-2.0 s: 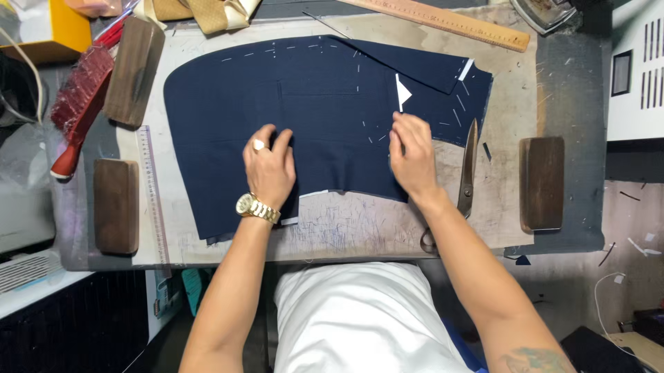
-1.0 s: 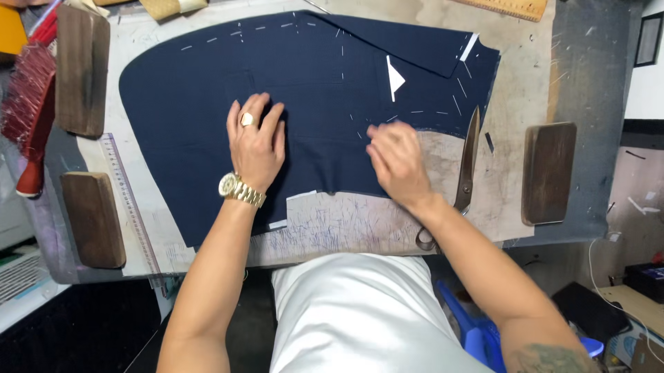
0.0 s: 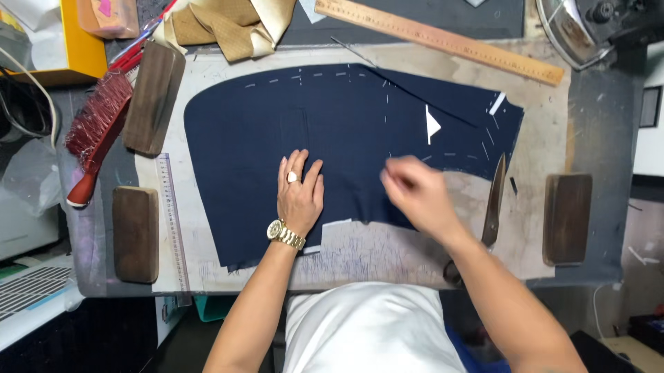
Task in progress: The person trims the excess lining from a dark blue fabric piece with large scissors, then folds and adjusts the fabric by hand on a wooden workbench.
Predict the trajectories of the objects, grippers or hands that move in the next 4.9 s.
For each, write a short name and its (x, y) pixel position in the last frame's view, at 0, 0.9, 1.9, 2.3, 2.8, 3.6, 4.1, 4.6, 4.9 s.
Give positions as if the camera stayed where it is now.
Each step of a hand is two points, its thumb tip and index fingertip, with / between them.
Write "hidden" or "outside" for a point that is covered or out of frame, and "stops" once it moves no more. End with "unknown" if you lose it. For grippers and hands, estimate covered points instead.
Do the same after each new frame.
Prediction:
left hand: (320, 175)/(321, 162) (335, 215)/(342, 206) (344, 200)/(353, 190) (344, 147)/(347, 119) (347, 140)/(346, 107) (317, 222)/(323, 212) (293, 224)/(299, 216) (312, 227)/(321, 217) (317, 222)/(327, 216)
right hand: (381, 177)/(381, 172) (385, 245)/(384, 241) (369, 244)/(367, 238) (341, 254)/(338, 250) (364, 241)/(363, 238) (326, 256)/(327, 248) (399, 245)/(400, 241) (399, 241)/(399, 238) (416, 244)/(416, 241)

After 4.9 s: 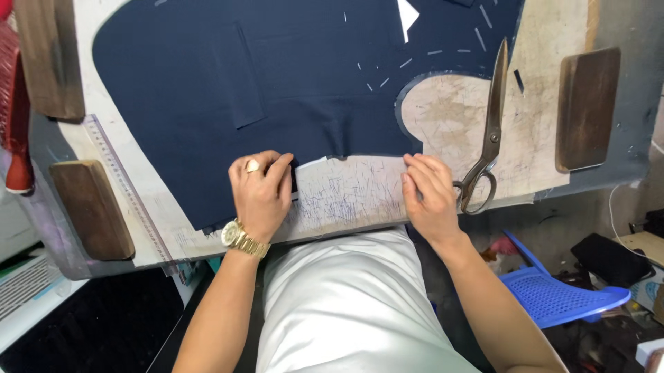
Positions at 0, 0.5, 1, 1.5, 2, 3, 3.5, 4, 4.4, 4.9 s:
dark blue lined jacket fabric panel: (299, 75) (299, 75) (299, 75) (299, 75) (296, 72) (294, 77) (204, 135) (209, 127) (218, 103) (215, 114)
right hand: (403, 174)/(403, 170) (386, 176)/(387, 170) (405, 185)/(404, 177) (372, 181)/(370, 177) (394, 140)/(411, 119) (378, 145)/(374, 141) (343, 160)/(327, 144) (289, 213)/(296, 220) (322, 211)/(327, 200) (449, 198)/(463, 188)

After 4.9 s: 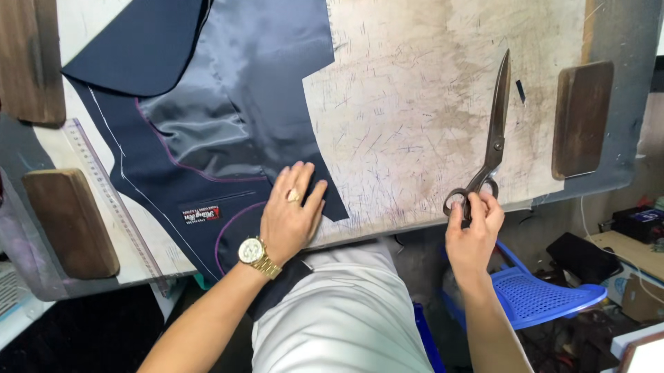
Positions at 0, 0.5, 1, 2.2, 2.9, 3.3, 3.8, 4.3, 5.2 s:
large metal tailor's scissors: (495, 147) (429, 196) (342, 209) (332, 204) (330, 198) (330, 197) (328, 193) (322, 181) (322, 177)
left hand: (326, 204)/(330, 191) (333, 180)/(314, 168) (318, 172)/(311, 174) (313, 174)/(307, 173) (311, 174)/(307, 175) (308, 173)/(305, 175) (306, 174)/(304, 175) (301, 174)/(304, 175) (299, 173)/(303, 176)
right hand: (456, 205)/(471, 195) (413, 235)/(405, 234) (339, 248)/(339, 248) (320, 237)/(328, 234) (316, 232)/(326, 225) (314, 234)/(324, 230) (313, 232)/(319, 229) (304, 219)/(314, 220) (304, 217)/(315, 216)

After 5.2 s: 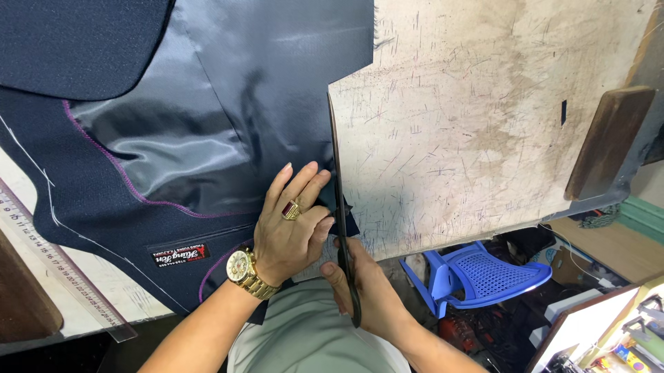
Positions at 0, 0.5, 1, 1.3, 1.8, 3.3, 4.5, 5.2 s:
dark blue lined jacket fabric panel: (202, 130) (202, 130) (202, 130) (202, 130) (202, 130) (202, 130) (202, 130) (204, 113)
large metal tailor's scissors: (340, 207) (340, 206) (339, 204) (338, 208) (403, 239) (483, 42) (564, 118) (565, 127)
left hand: (327, 220)/(324, 216) (325, 219)/(323, 215) (324, 220)/(322, 215) (323, 220)/(320, 216) (349, 216)/(336, 201) (334, 135)/(329, 113) (393, 240)/(401, 248) (164, 278)/(117, 271)
right hand: (322, 263)/(327, 250) (323, 263)/(323, 250) (317, 259)/(323, 255) (314, 260)/(322, 256) (406, 292)/(393, 268) (556, 71)/(548, 65) (533, 176)/(559, 136) (333, 272)/(341, 252)

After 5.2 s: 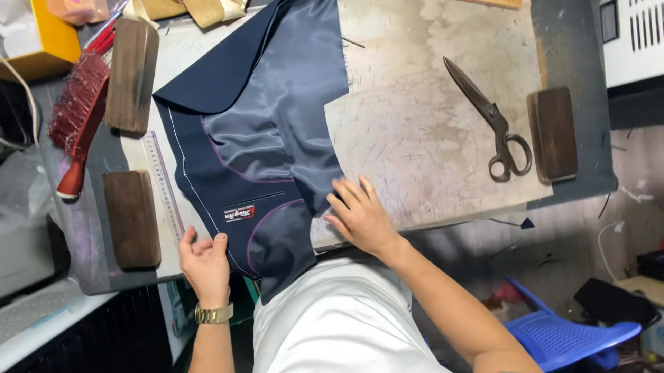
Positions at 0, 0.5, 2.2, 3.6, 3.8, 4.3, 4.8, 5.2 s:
dark blue lined jacket fabric panel: (259, 145) (264, 129) (336, 254) (330, 107) (322, 103) stops
left hand: (222, 235)/(197, 230) (239, 222)/(249, 219) (40, 291)/(54, 278) (322, 75)/(324, 40) (327, 67)/(333, 33) (339, 68)/(344, 38) (301, 133)/(309, 109) (294, 164)/(299, 138)
right hand: (327, 214)/(331, 199) (286, 254)/(273, 225) (643, 246)/(640, 215) (360, 78)/(368, 55) (368, 68)/(378, 50) (312, 203)/(313, 202) (320, 196)/(327, 185) (319, 196)/(328, 185)

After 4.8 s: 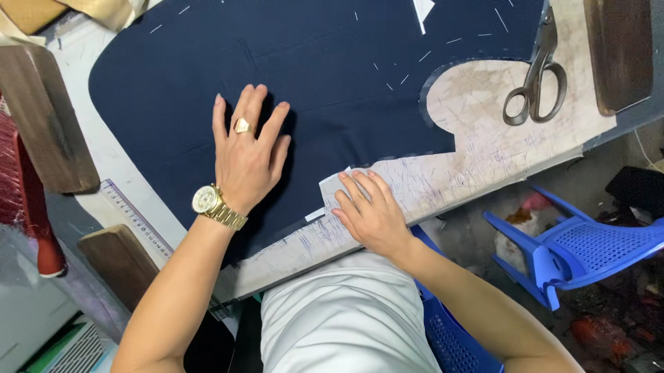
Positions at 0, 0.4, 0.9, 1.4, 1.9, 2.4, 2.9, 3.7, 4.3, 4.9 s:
left hand: (287, 136)/(287, 104) (289, 174)/(286, 141) (309, 160)/(311, 136) (323, 164)/(338, 141) (316, 170)/(328, 153) (314, 168)/(330, 148) (296, 183)/(304, 169) (289, 204)/(293, 195) (353, 301)/(352, 295) (412, 276)/(404, 268)
right hand: (332, 207)/(337, 191) (331, 208)/(338, 192) (361, 174)/(355, 166) (372, 155)/(365, 146) (365, 187)/(369, 173) (372, 162)/(366, 153) (348, 201)/(341, 197) (343, 203)/(339, 203) (357, 337)/(360, 325) (419, 315)/(426, 288)

